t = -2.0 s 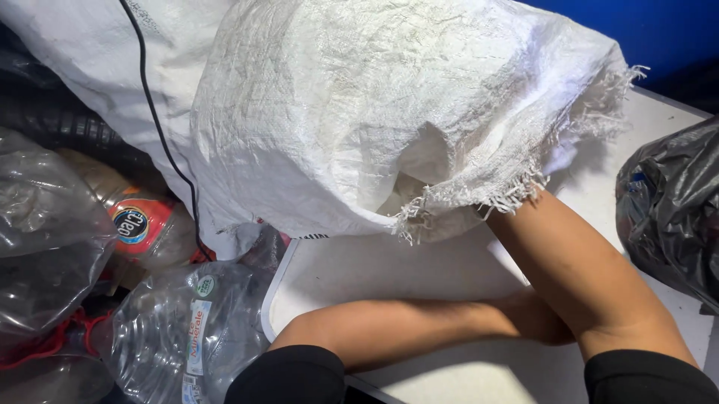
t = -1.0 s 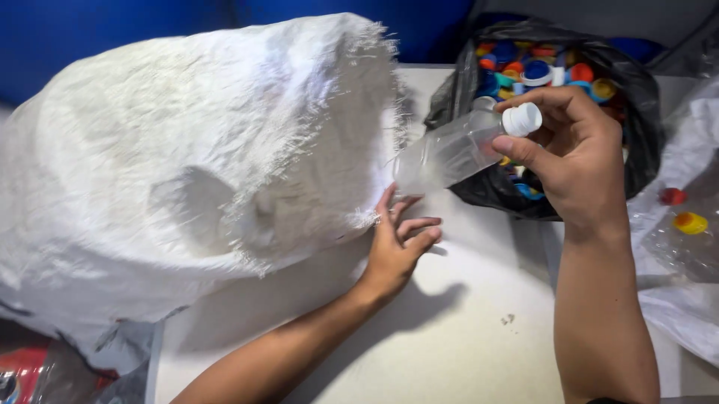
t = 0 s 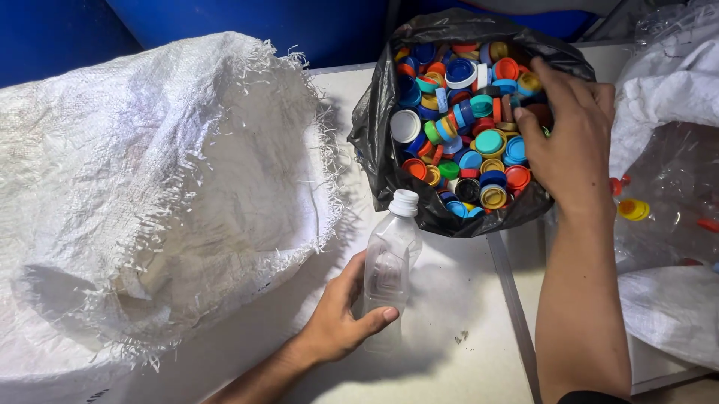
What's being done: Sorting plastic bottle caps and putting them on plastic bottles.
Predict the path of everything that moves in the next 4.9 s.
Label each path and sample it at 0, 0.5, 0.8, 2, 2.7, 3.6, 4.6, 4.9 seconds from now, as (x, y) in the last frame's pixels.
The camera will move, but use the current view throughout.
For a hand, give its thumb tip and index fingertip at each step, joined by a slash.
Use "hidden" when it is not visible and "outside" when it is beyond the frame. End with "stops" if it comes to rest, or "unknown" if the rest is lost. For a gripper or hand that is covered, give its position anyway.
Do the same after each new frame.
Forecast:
white bottle cap with blue top: hidden hidden hidden hidden hidden hidden (477, 170) (489, 152)
right hand: (523, 110)/(536, 68) (528, 114)/(535, 93) (517, 149)/(524, 128) (518, 131)/(511, 113) (530, 133)/(521, 112) (484, 173)/(470, 164) (479, 171)/(476, 153) (502, 151)/(494, 130)

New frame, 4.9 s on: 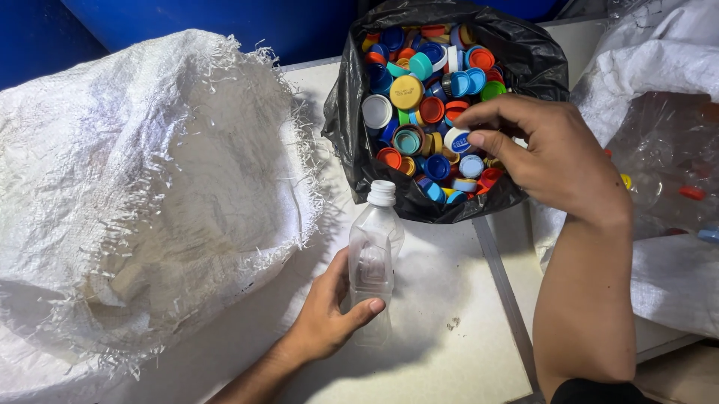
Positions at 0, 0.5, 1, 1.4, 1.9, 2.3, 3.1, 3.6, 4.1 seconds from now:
clear plastic bottle: (374, 263) (374, 264) (375, 265) (380, 274) (383, 278) (391, 285) (365, 250) (357, 237) (361, 240)
white bottle cap with blue top: (458, 140) (422, 158) (386, 184) (390, 208) (399, 213) (411, 215) (359, 180) (358, 165) (367, 170)
left hand: (381, 304)/(368, 244) (382, 305)/(368, 243) (382, 305)/(369, 244) (390, 315)/(374, 246) (390, 319)/(377, 247) (396, 330)/(387, 257) (380, 296)/(352, 230) (373, 279)/(326, 209) (373, 278)/(340, 215)
right hand: (471, 139)/(462, 118) (418, 173)/(414, 147) (401, 194)/(377, 179) (401, 212)/(376, 198) (398, 217)/(385, 202) (386, 221)/(387, 208) (445, 173)/(430, 164) (511, 198)/(522, 163) (537, 260)/(568, 232)

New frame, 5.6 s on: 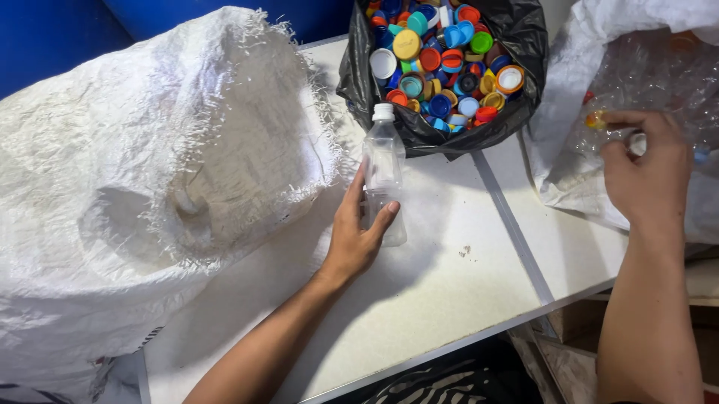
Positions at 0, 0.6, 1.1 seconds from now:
clear plastic bottle: (384, 176) (399, 182) (442, 73)
white bottle cap with blue top: (383, 110) (420, 120) hidden
left hand: (396, 205)/(364, 159) (405, 226)/(383, 169) (365, 202)/(346, 163)
right hand: (607, 142)/(608, 122) (406, 144)/(408, 107) outside

